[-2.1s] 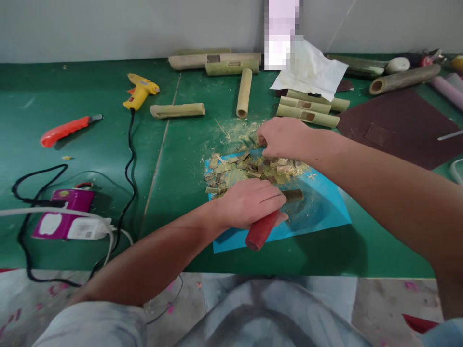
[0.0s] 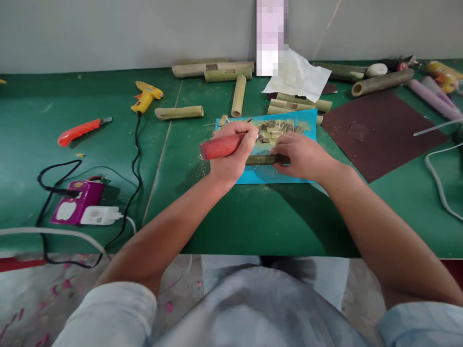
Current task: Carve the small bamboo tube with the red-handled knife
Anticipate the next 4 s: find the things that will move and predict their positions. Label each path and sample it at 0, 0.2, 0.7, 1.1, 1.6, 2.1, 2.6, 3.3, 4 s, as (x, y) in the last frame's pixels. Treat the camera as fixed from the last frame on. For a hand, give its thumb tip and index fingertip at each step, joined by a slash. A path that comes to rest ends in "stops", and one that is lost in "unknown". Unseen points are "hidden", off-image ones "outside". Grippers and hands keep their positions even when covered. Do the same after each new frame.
red-handled carving knife: (226, 146) (235, 154) (243, 163) (245, 161) (244, 161) (242, 159) (242, 160) (245, 159) (235, 155)
small dark green bamboo tube: (266, 160) (273, 166) (277, 163) (276, 159) (278, 161) (277, 160) (276, 161) (278, 159) (272, 162)
left hand: (256, 132)/(256, 137) (264, 143)/(264, 149) (271, 157)/(271, 160) (273, 155)/(271, 158) (271, 157)/(272, 159) (267, 155)/(271, 158) (268, 156)/(272, 158) (273, 157)/(271, 159) (265, 151)/(260, 159)

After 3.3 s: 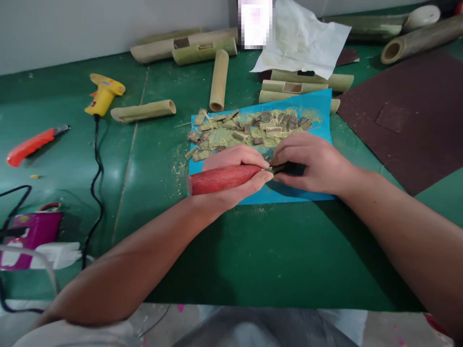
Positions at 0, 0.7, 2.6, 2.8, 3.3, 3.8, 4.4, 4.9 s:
red-handled carving knife: (227, 177) (211, 174) hidden (191, 179) (214, 178) (218, 180) stops
small dark green bamboo tube: (278, 169) (270, 172) (266, 173) (265, 172) (270, 171) stops
left hand: (269, 171)/(266, 174) (257, 163)/(250, 176) unknown

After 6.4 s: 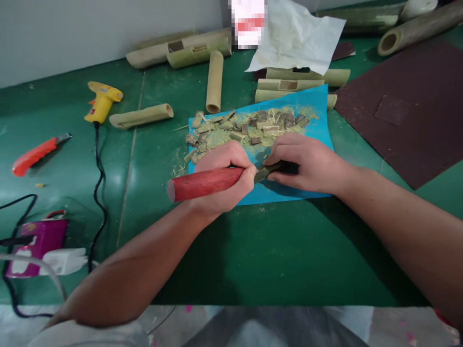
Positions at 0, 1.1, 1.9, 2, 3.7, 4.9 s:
red-handled carving knife: (210, 182) (193, 186) (217, 181) (218, 181) (190, 186) (201, 185)
left hand: (252, 165)/(248, 179) (248, 165)/(246, 172) (265, 175)/(258, 170) (265, 175)/(257, 170) (237, 164)/(236, 177) (247, 167)/(243, 179)

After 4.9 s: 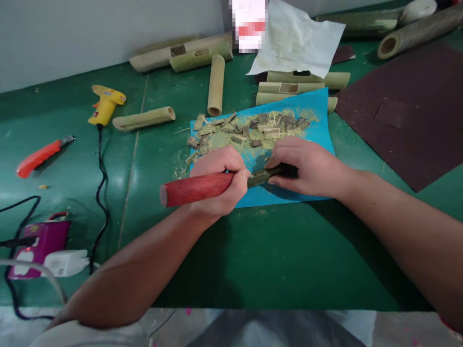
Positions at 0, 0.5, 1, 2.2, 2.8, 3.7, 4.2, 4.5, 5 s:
red-handled carving knife: (202, 187) (195, 197) (206, 185) (192, 185) (213, 183) (219, 183) (199, 192) (195, 190) (216, 181)
left hand: (248, 169)/(244, 181) (242, 172)/(238, 185) (257, 176)/(255, 175) (241, 166)/(237, 181) (262, 178)/(259, 178) (267, 175)/(262, 179) (246, 171)/(237, 185) (241, 169)/(234, 182) (270, 180)/(260, 177)

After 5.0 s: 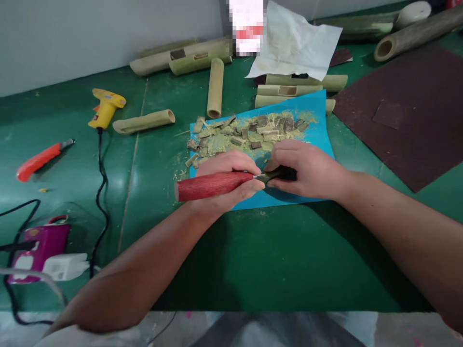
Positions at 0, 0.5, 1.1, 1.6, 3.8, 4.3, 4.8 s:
red-handled carving knife: (216, 184) (220, 188) (217, 183) (215, 183) hidden (200, 192) (222, 196)
left hand: (270, 183)/(260, 180) (265, 192)/(264, 179) (256, 172)/(261, 181) (260, 170)/(260, 182) unknown

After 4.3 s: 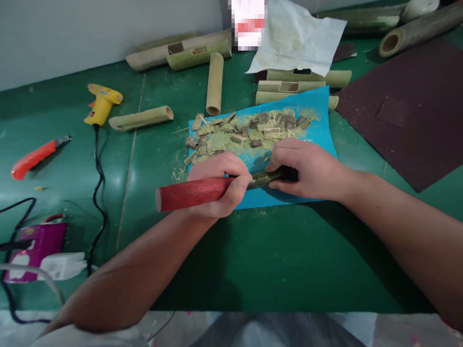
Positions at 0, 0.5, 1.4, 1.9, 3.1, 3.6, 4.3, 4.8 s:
red-handled carving knife: (199, 192) (221, 196) (205, 213) (223, 205) (211, 210) (210, 196) (209, 176) (219, 186)
left hand: (250, 177)/(248, 184) (276, 196)/(267, 186) (254, 186)/(252, 195) (281, 204)/(269, 190) (255, 182)/(250, 196) unknown

